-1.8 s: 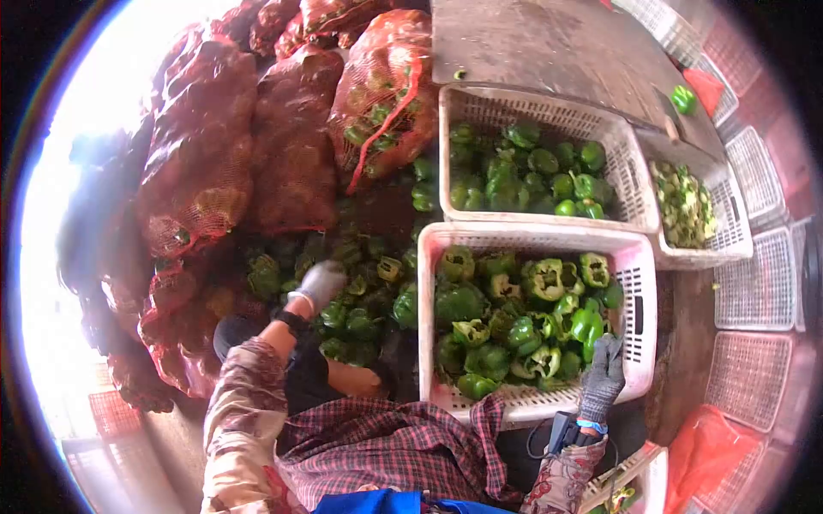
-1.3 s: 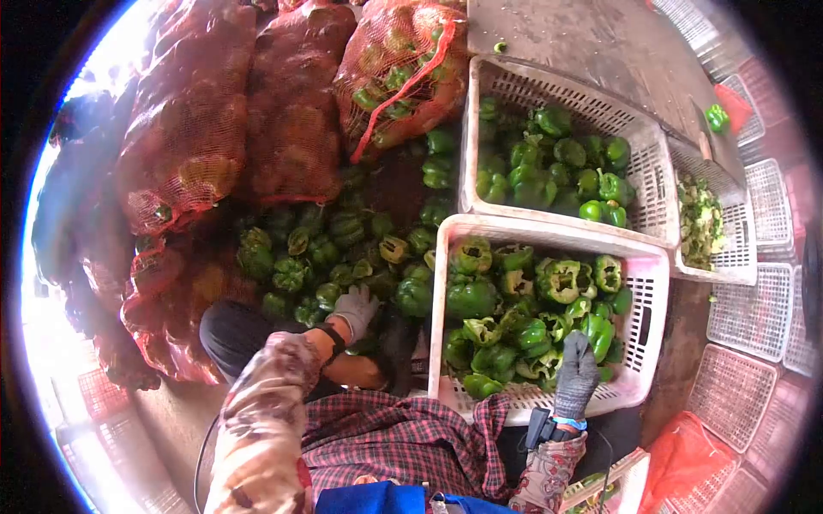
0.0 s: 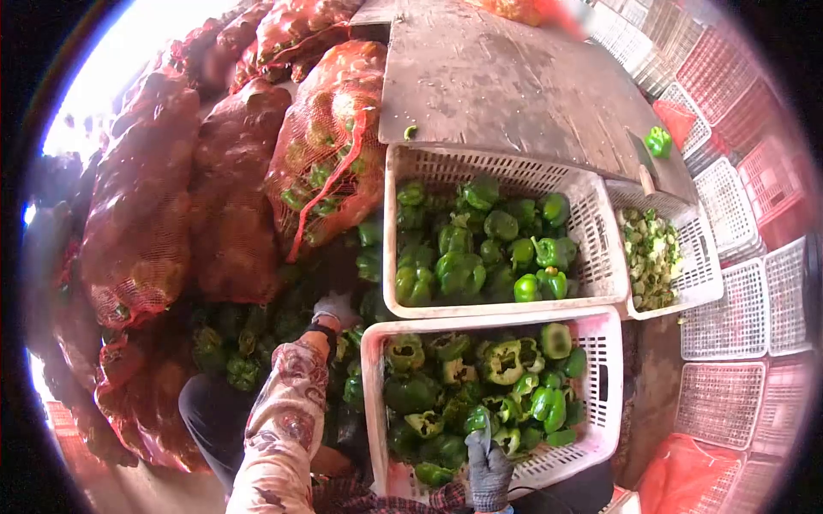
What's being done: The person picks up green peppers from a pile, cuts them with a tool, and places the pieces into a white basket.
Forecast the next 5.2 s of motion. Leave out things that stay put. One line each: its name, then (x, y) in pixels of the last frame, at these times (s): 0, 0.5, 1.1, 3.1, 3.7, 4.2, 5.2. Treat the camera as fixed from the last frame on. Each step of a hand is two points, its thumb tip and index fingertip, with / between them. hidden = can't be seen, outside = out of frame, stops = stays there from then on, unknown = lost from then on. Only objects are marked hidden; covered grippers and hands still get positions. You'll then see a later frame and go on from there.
curved knife with wooden handle: (487, 439) (446, 455) (537, 480) (540, 465) (531, 470) (704, 367) outside
green bell pepper: hidden (323, 406) (513, 491) (517, 462) (500, 483) hidden hidden
left hand: (360, 321)/(349, 290) (316, 429)/(328, 367) (496, 507)/(521, 471) (515, 478)/(517, 455) (497, 487)/(498, 473) (455, 463)/(458, 431) (241, 383)/(221, 352)
right hand: (474, 445)/(476, 437) (429, 462)/(423, 447) (488, 500)/(527, 463) (539, 463)/(521, 452) (515, 481)/(518, 465) (662, 399)/(653, 388) outside

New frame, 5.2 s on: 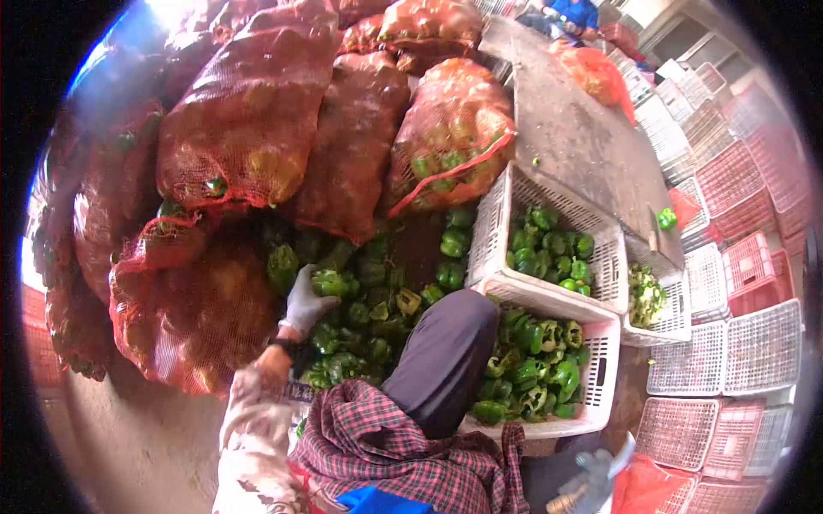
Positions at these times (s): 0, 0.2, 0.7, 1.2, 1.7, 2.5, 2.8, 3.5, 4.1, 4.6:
curved knife with wooden handle: (607, 472) (534, 412) (566, 437) (576, 418) (554, 393) (557, 393) (563, 397) (577, 407) (549, 403) (561, 407)
green bell pepper: (333, 284) (377, 314) (580, 428) (581, 366) (547, 390) (552, 390) (549, 402) (572, 394) hidden hidden
left hand: (334, 298)/(316, 266) (380, 341)/(363, 268) (573, 463)/(590, 394) (589, 370)/(577, 335) (552, 401)/(551, 376) (549, 390)/(541, 383) (546, 392)/(545, 396) (682, 310)/(678, 301) (342, 361)/(338, 338) (361, 355)/(359, 325)
right hand: (601, 453)/(608, 433) (522, 424)/(516, 420) (555, 448)/(548, 443) (557, 418)/(562, 402) (528, 401)/(553, 372) (536, 405)/(569, 379) (535, 408)/(560, 386) (586, 395)/(571, 395) (540, 404)/(543, 398) (553, 405)/(554, 396)

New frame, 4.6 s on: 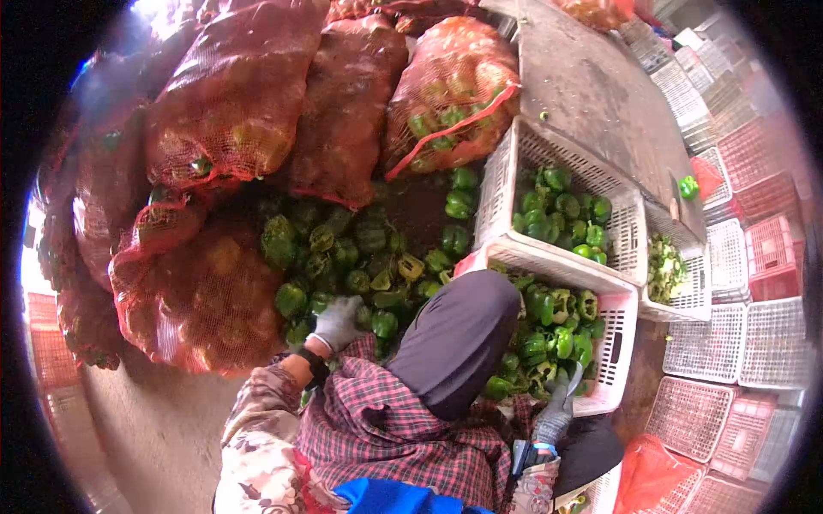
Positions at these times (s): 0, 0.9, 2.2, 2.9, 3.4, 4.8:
curved knife with wooden handle: (571, 388) (570, 411) (560, 424) (578, 424) (551, 418) (581, 421)
green bell pepper: (356, 315) (585, 383) (552, 422) (557, 393) (546, 407) (586, 405)
left hand: (359, 327)/(357, 295) (585, 420)/(581, 332) (540, 446)/(569, 402) (548, 412)/(570, 371) (532, 415)/(567, 386) (593, 404)/(587, 393)
right hand: (562, 385)/(564, 375) (561, 416)/(563, 408) (524, 439)/(557, 403) (568, 416)/(570, 400) (536, 413)/(543, 402) (577, 410)/(596, 401)

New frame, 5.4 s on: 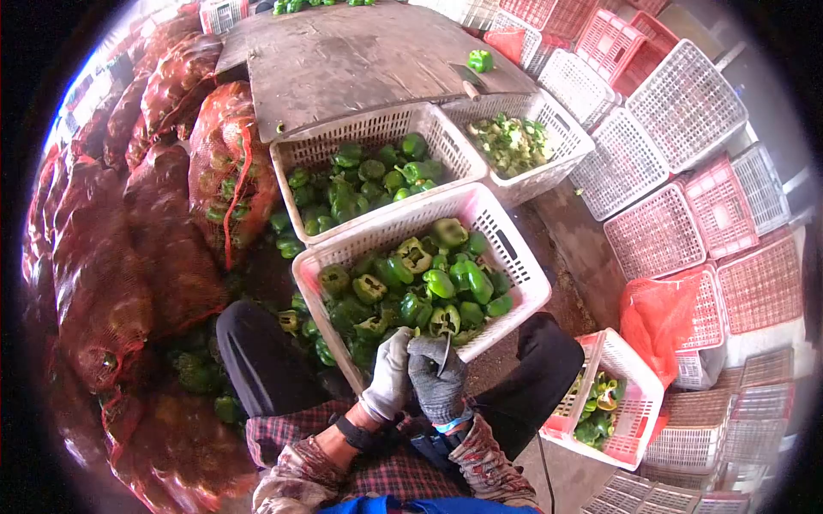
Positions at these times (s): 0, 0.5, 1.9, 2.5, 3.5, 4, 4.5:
curved knife with wooden handle: (444, 360) (571, 176) (311, 356) (451, 310) (457, 297) (442, 321) (482, 312)
green bell pepper: (418, 339) (545, 161) hidden hidden hidden hidden hidden
green bell pepper: hidden hidden (201, 377) (389, 313) (433, 314) (421, 335) (444, 322)
left hand: (403, 334)/(424, 346) (414, 177)/(420, 169) (185, 397)/(196, 345) (389, 322)/(378, 281) (421, 319)/(425, 301) (427, 351)/(424, 314) (430, 326)/(432, 297)
right hand: (413, 353)/(415, 346) (554, 168)/(552, 166) (294, 387)/(295, 334) (428, 326)/(438, 307) (425, 338)/(433, 306) (429, 339)/(420, 303) (450, 335)/(469, 307)

